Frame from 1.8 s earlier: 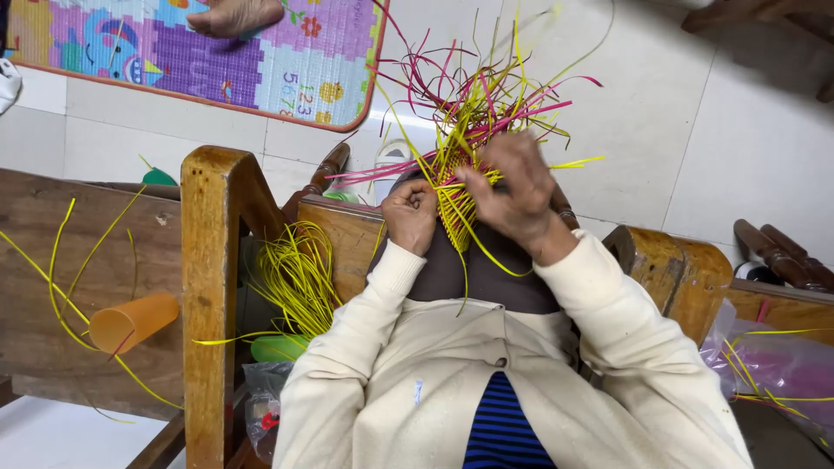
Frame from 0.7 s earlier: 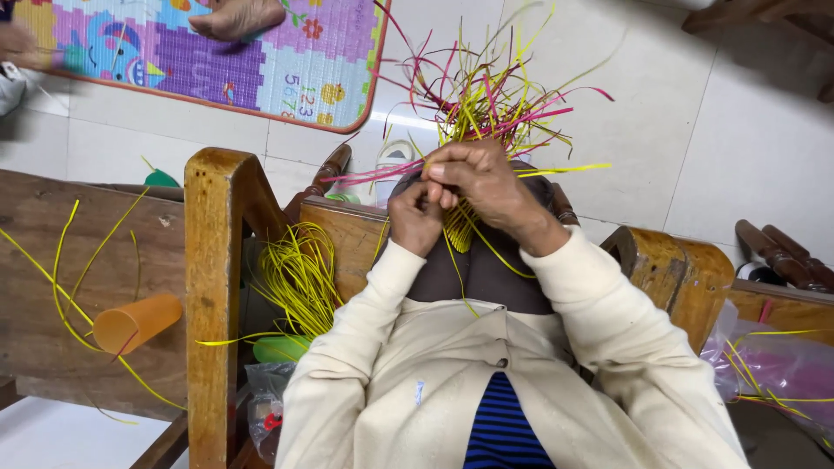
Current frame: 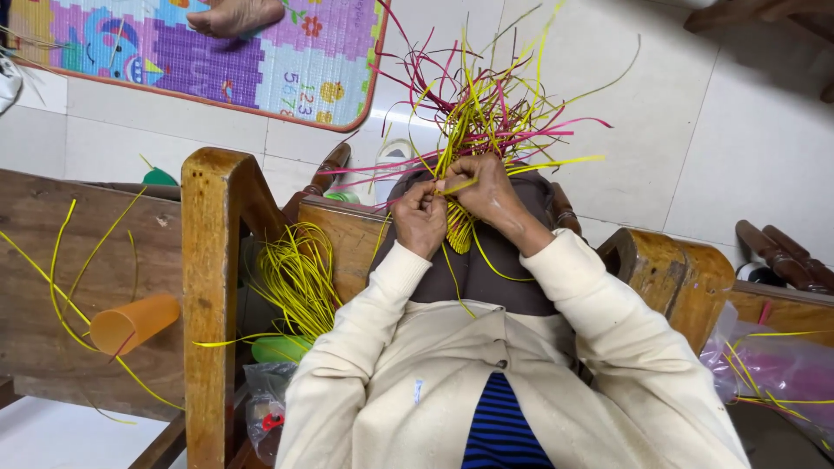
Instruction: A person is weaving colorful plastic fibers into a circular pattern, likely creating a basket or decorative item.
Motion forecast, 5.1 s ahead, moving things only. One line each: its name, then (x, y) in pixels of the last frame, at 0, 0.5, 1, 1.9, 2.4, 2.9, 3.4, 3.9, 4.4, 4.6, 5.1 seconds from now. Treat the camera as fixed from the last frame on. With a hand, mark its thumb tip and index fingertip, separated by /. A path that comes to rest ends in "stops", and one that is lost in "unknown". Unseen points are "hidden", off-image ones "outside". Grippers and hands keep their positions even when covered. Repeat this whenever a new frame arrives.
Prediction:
left hand: (438, 196)/(441, 188) (433, 189)/(439, 188) (430, 189)/(438, 190) (437, 194)/(442, 188) (441, 191)/(440, 185) (443, 191)/(439, 182) (439, 197)/(440, 195) (434, 196)/(439, 198) (429, 194)/(434, 197) (425, 195)/(427, 202) (431, 189)/(440, 192)
right hand: (447, 183)/(446, 186) (458, 193)/(463, 199) (458, 204)/(455, 213) (444, 200)/(448, 202) (452, 189)/(430, 174) (442, 188)/(439, 183) (428, 199)/(422, 201) (443, 215)/(439, 198) (434, 185)/(438, 191) (432, 198)/(436, 196) (452, 173)/(459, 182)

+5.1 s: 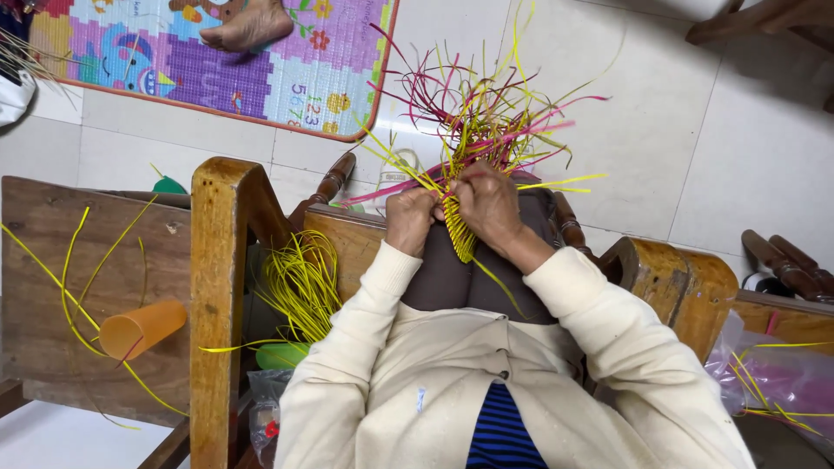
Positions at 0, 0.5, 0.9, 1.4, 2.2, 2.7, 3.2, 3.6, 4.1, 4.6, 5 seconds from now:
right hand: (456, 180)/(463, 188) (436, 195)/(440, 193) (455, 186)/(456, 193) (434, 189)/(432, 187) (501, 171)/(500, 172) (479, 166)/(482, 158) (450, 224)/(445, 223) (467, 193)/(463, 202) (453, 182)/(451, 184) (452, 210)/(454, 207) (468, 210)/(466, 205)

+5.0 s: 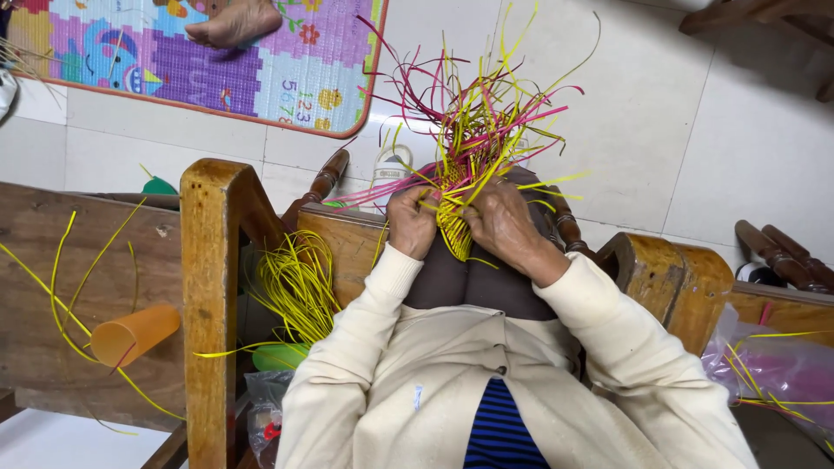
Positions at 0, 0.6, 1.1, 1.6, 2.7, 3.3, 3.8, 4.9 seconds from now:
right hand: (463, 210)/(461, 204) (445, 187)/(441, 187) (451, 228)/(449, 232) (442, 195)/(434, 185) (436, 203)/(431, 207) (428, 200)/(428, 195) (460, 177)/(469, 180) (440, 193)/(440, 189)

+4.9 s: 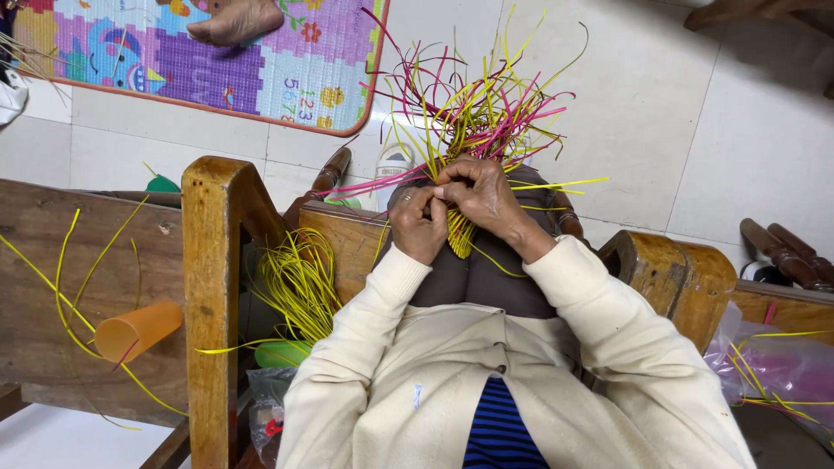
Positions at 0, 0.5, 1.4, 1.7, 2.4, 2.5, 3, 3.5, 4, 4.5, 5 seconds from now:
right hand: (439, 189)/(440, 185) (429, 196)/(427, 193) (453, 201)/(433, 171) (443, 197)/(432, 191) (437, 183)/(433, 177) (441, 183)/(439, 178) (457, 203)/(467, 206) (446, 181)/(444, 182) (448, 189)/(438, 186) (450, 190)/(440, 190) (450, 187)/(441, 175)

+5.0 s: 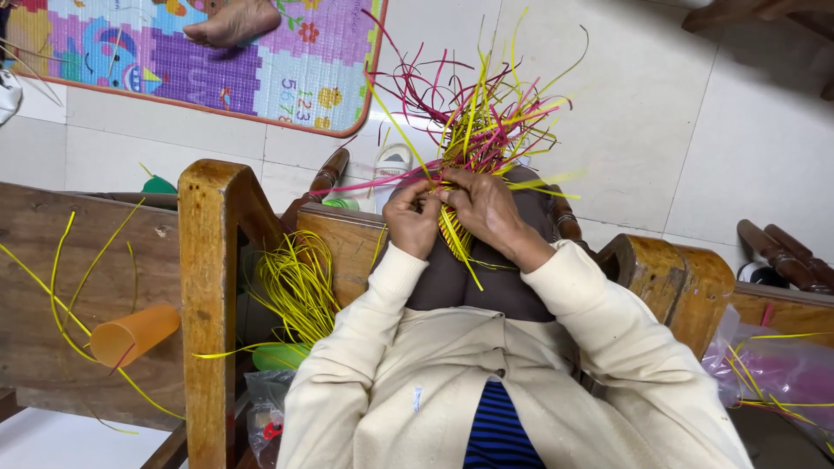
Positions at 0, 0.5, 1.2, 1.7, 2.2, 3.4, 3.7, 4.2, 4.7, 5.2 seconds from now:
left hand: (437, 196)/(436, 184) (429, 180)/(440, 184) (427, 185)/(433, 191) (421, 187)/(429, 196) (428, 179)/(436, 186) (437, 188)/(443, 187) (430, 188)/(432, 184) (429, 192)/(437, 185) (434, 187)/(439, 181) (433, 186)/(439, 185)
right hand: (449, 188)/(439, 177) (426, 189)/(423, 201) (437, 181)/(424, 182) (446, 210)/(435, 214) (437, 183)/(440, 187) (451, 180)/(449, 184) (450, 198)/(431, 183) (441, 190)/(437, 192) (442, 173)/(438, 170) (447, 188)/(442, 192)

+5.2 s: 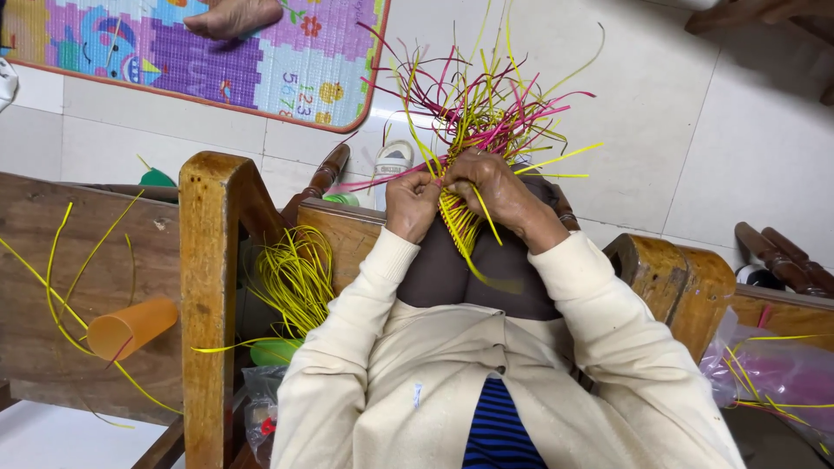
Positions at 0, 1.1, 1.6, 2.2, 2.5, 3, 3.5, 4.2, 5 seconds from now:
left hand: (436, 183)/(442, 182) (442, 181)/(434, 175) (426, 167)/(435, 172) (435, 181)/(440, 191) (429, 173)/(433, 183) (439, 167)/(448, 175) (440, 181)/(447, 179) (426, 188)/(432, 183) (434, 179)/(442, 179)
right hand: (452, 184)/(447, 188) (450, 181)/(443, 178) (425, 209)/(417, 212) (439, 170)/(442, 170) (429, 193)/(446, 178) (467, 161)/(468, 168) (443, 175)/(445, 164) (432, 190)/(429, 170) (455, 193)/(442, 181)

